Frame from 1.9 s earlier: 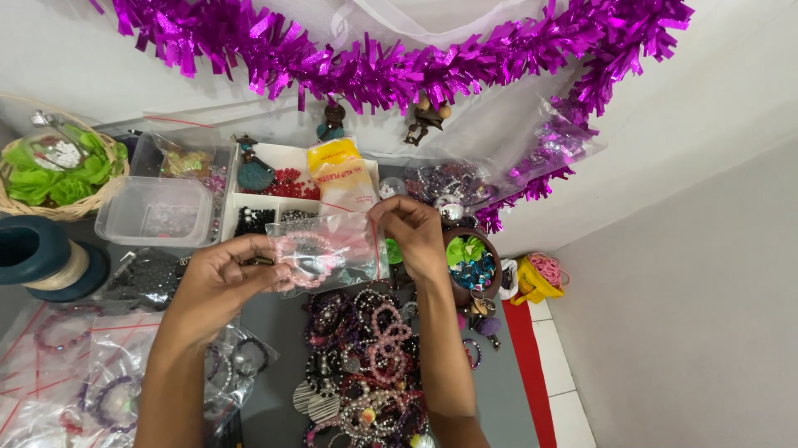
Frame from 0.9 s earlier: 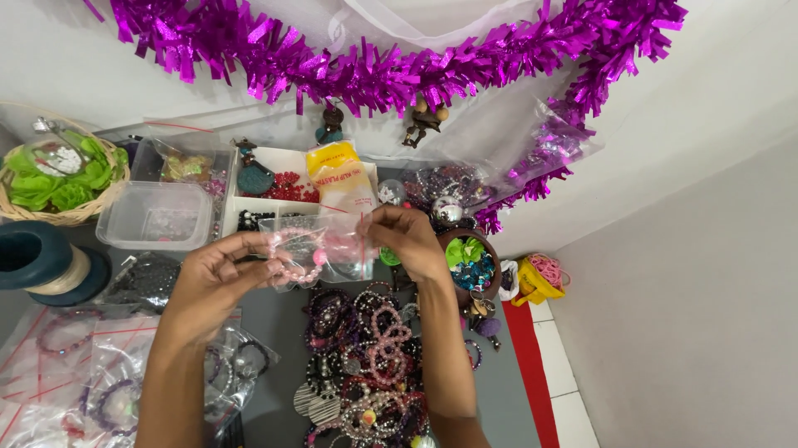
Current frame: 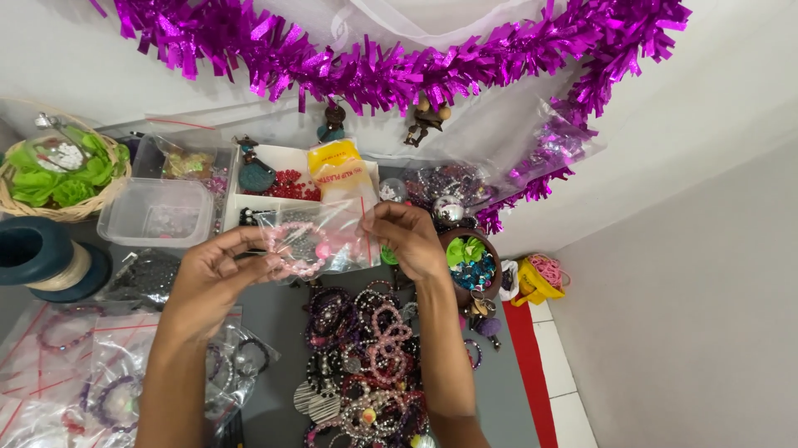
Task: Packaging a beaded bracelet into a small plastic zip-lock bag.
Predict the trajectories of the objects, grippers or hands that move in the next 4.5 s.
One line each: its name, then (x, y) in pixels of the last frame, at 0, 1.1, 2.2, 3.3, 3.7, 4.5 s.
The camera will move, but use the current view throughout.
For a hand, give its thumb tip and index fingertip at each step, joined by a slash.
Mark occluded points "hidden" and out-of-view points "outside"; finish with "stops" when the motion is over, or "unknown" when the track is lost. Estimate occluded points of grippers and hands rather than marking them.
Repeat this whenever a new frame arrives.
zip-lock bag with pink bead bracelet: (317, 241) (312, 237) (312, 231) (310, 232) (306, 233) (347, 276)
left hand: (271, 263)/(272, 236) (268, 257)/(265, 230) (272, 255)/(267, 230) (272, 254)/(270, 228) (266, 254)/(263, 227) (325, 272)/(329, 255)
right hand: (361, 224)/(362, 223) (361, 229)/(360, 229) (365, 238)/(362, 237) (364, 248)/(363, 244) (360, 245)/(360, 235) (348, 267)/(356, 229)

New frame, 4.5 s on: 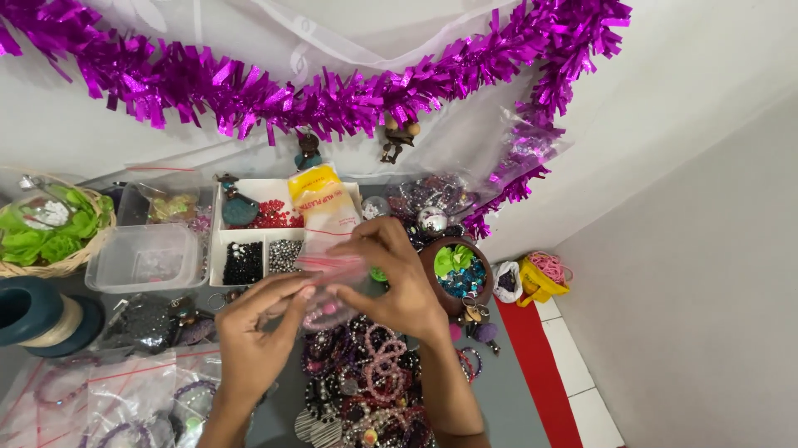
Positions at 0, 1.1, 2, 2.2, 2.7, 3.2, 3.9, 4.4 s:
zip-lock bag with pink bead bracelet: (329, 299) (309, 318) (205, 357) stops
left hand: (308, 297)/(311, 280) (285, 307)/(289, 302) (137, 369)/(118, 355) (153, 358)/(134, 341) (293, 309)/(290, 291) (334, 283)/(339, 267) (326, 289)/(334, 274) (302, 270)/(299, 267)
right hand: (328, 290)/(331, 252) (349, 298)/(342, 296) (338, 275)/(335, 259) (334, 266)/(336, 264) (356, 259)/(357, 258) (331, 298)/(332, 289) (326, 295)/(320, 277) (353, 274)/(353, 280)

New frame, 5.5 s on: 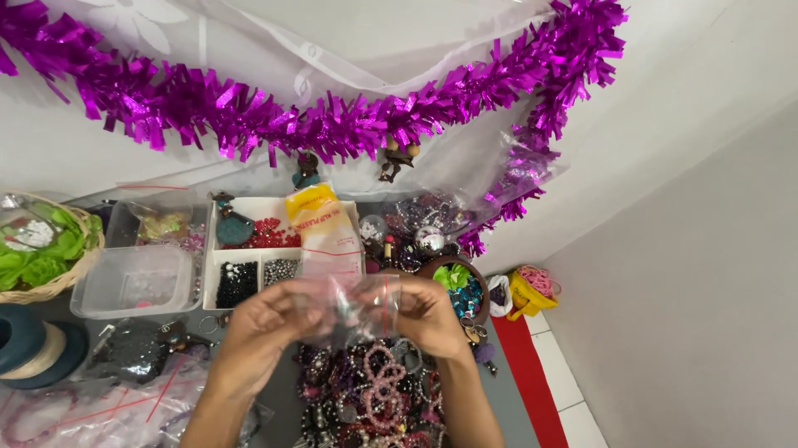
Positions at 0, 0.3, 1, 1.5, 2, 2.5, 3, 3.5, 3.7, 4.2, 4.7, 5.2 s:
small clear zip-lock bag: (345, 310) (325, 299) (339, 325) (304, 310) (310, 312) (308, 314) (319, 316) (330, 319) (332, 319) stops
red and white bead bracelet: hidden hidden hidden hidden hidden hidden (378, 303) (370, 289) (361, 288) (368, 285) (385, 286) (376, 314)
left hand: (318, 317)/(326, 291) (296, 305)/(291, 307) (369, 353)/(350, 281) (336, 321)/(313, 265) (340, 326)/(321, 271) (340, 329)/(320, 273) (350, 336)/(326, 277) (359, 337)/(334, 277) stops
right hand: (375, 317)/(365, 298) (374, 306)/(368, 280) (354, 327)/(342, 298) (369, 325)/(356, 323) (375, 320)/(370, 327) (379, 314)/(379, 322) (389, 294)/(388, 288) (390, 292)/(387, 278) (382, 302)/(376, 281) (390, 289)/(389, 275) (397, 313)/(407, 299) (389, 313)/(401, 314)

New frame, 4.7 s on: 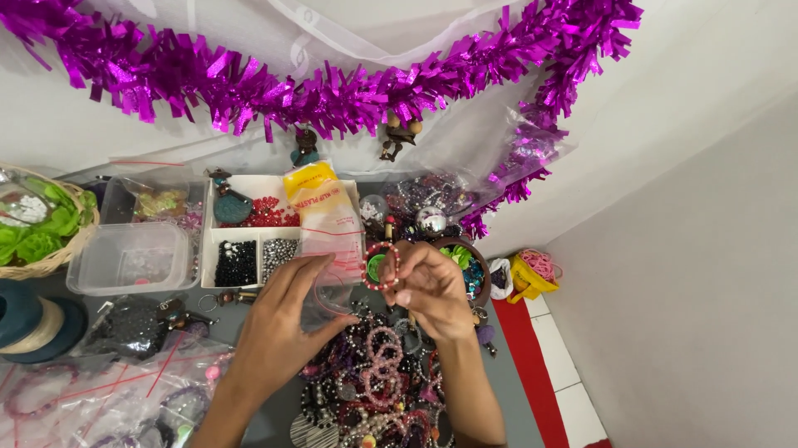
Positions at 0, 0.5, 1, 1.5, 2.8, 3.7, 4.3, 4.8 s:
small clear zip-lock bag: (330, 299) (332, 298) (331, 298) (336, 303) (333, 282) (340, 251) (353, 260) (342, 294)
red and white bead bracelet: (380, 266) (371, 295) (367, 296) (376, 288) (317, 313) (342, 285) (319, 274) (330, 304)
left hand: (355, 321)/(330, 256) (353, 318)/(331, 256) (352, 317)/(329, 257) (360, 333)/(341, 264) (307, 287)/(311, 260) (333, 303)/(338, 284) (337, 298)/(332, 259) (317, 296)/(312, 288)
right hand: (393, 294)/(403, 280) (384, 294)/(397, 295) (380, 301)/(381, 287) (381, 280)/(375, 283) (379, 261)/(374, 257) (372, 257)/(368, 247) (387, 254)/(380, 249) (345, 303)/(348, 275)

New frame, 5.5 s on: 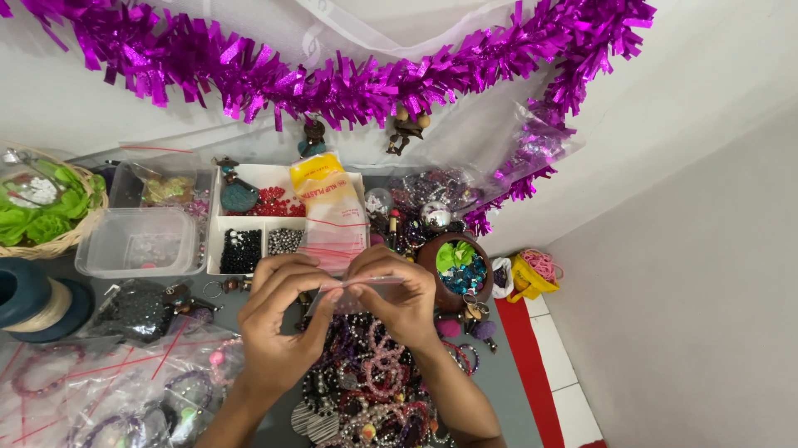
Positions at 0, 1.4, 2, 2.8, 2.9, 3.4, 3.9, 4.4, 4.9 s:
small clear zip-lock bag: (347, 291) (338, 289) (338, 290) (341, 289) (343, 290) (335, 278) (346, 301) (339, 296) (336, 290)
left hand: (343, 291)/(338, 285) (324, 288)/(316, 282) (329, 290)/(325, 282) (320, 288)/(318, 282) (323, 286)/(324, 275) (341, 302)/(328, 269) (337, 292)/(340, 284) (324, 290)/(324, 284) (306, 282)/(311, 278)
right hand: (349, 286)/(349, 282) (360, 286)/(361, 266) (358, 280)/(359, 276) (364, 286)/(369, 278) (366, 278)/(372, 276) (354, 290)/(344, 271) (345, 289)/(353, 283) (348, 280)/(353, 279) (362, 271)/(364, 271)

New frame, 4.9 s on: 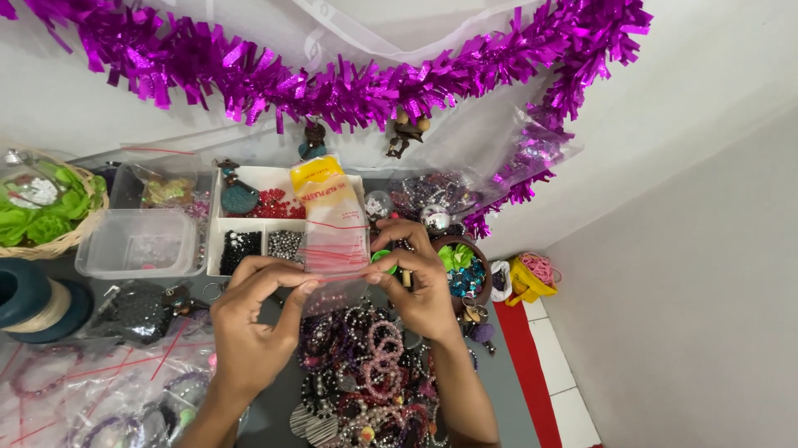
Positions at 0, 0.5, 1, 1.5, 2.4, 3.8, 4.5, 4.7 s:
small clear zip-lock bag: (339, 290) (350, 246) (343, 269) (341, 291) (338, 285) (341, 294) (338, 287) (338, 286)
red and white bead bracelet: (332, 299) (349, 261) (338, 277) (336, 284) (332, 298) hidden (331, 302) (330, 297)
left hand: (309, 282)/(314, 278) (334, 290)/(331, 257) (322, 285)/(323, 269) (342, 296)/(340, 286) (309, 281)/(312, 274) (332, 291)/(332, 286) (312, 283)/(309, 274) (305, 277)/(308, 275)
right hand: (365, 272)/(366, 272) (392, 244)/(384, 240) (361, 278)/(383, 225) (347, 285)/(355, 281) (362, 273)/(372, 268) (356, 281)/(360, 279) (362, 275)/(370, 271) (363, 271)/(372, 271)

